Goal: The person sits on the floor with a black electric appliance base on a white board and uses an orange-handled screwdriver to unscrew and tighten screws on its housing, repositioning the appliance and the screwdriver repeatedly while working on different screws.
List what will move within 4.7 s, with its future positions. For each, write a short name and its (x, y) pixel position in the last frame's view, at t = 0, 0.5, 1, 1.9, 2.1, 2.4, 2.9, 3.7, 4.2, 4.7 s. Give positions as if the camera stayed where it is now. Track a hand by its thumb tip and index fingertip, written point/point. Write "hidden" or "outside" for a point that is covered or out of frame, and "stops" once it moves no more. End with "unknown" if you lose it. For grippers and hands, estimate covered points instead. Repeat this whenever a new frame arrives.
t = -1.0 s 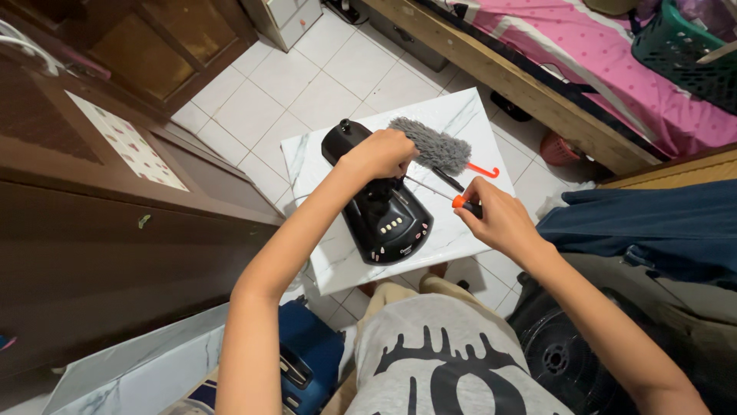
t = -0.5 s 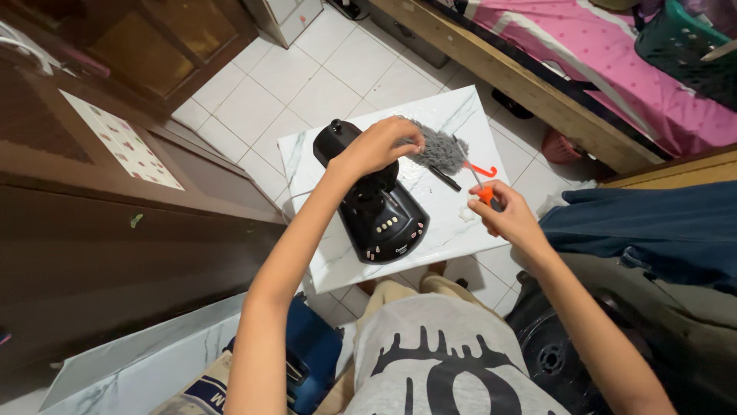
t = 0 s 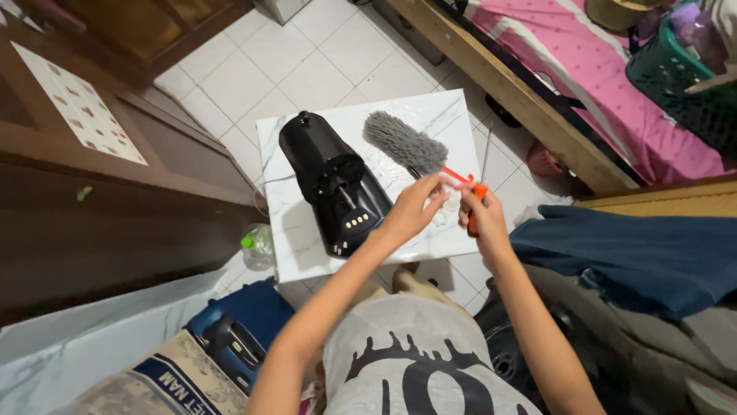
black electric fan body: (332, 184) (332, 184) (332, 184) (332, 184) (337, 180) (341, 181) (341, 181) (342, 185) stops
orange and black screwdriver: (479, 190) (455, 254) (463, 244) (400, 172) (384, 164) (391, 162) (393, 155) (411, 197) (384, 238) (380, 239)
left hand: (445, 198)/(447, 187) (408, 196)/(403, 194) (418, 194)/(413, 193) (317, 231)/(303, 217) (326, 210)/(306, 193) (324, 201)/(306, 185) (327, 201)/(312, 185) (294, 165)/(282, 143) (318, 115)/(330, 115) (316, 118)/(329, 115)
right hand: (465, 190)/(461, 190) (442, 256)/(439, 260) (453, 248)/(448, 249) (382, 180)/(375, 168) (365, 178)/(364, 157) (368, 178)/(371, 160) (371, 172)/(373, 155) (416, 206)/(408, 206) (385, 249)/(392, 245) (379, 249)/(387, 244)

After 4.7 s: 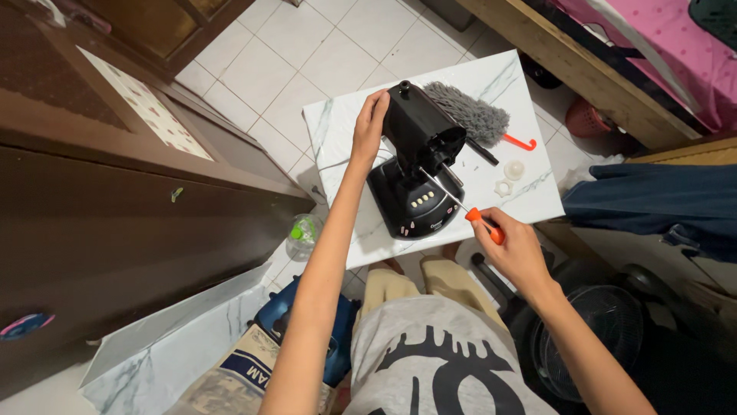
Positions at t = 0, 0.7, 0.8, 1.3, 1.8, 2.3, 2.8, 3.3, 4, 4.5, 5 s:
left hand: (384, 94)/(392, 90) (411, 172)/(371, 91) (412, 170)/(374, 90) (411, 166)/(375, 89) (411, 163)/(374, 89) (426, 208)/(442, 207) (446, 198)/(459, 198) (453, 202)/(470, 208) (458, 199)/(475, 199) (460, 205)/(479, 200) (462, 207)/(476, 198)
right hand: (474, 223)/(478, 218) (478, 217)/(476, 225) (477, 213)/(476, 222) (468, 216)/(480, 208) (474, 218)/(476, 206) (473, 221)/(479, 212) (489, 223)/(479, 240) (471, 236)/(483, 222) (468, 245)/(487, 224) (472, 241)/(486, 224) (491, 224)/(496, 221)

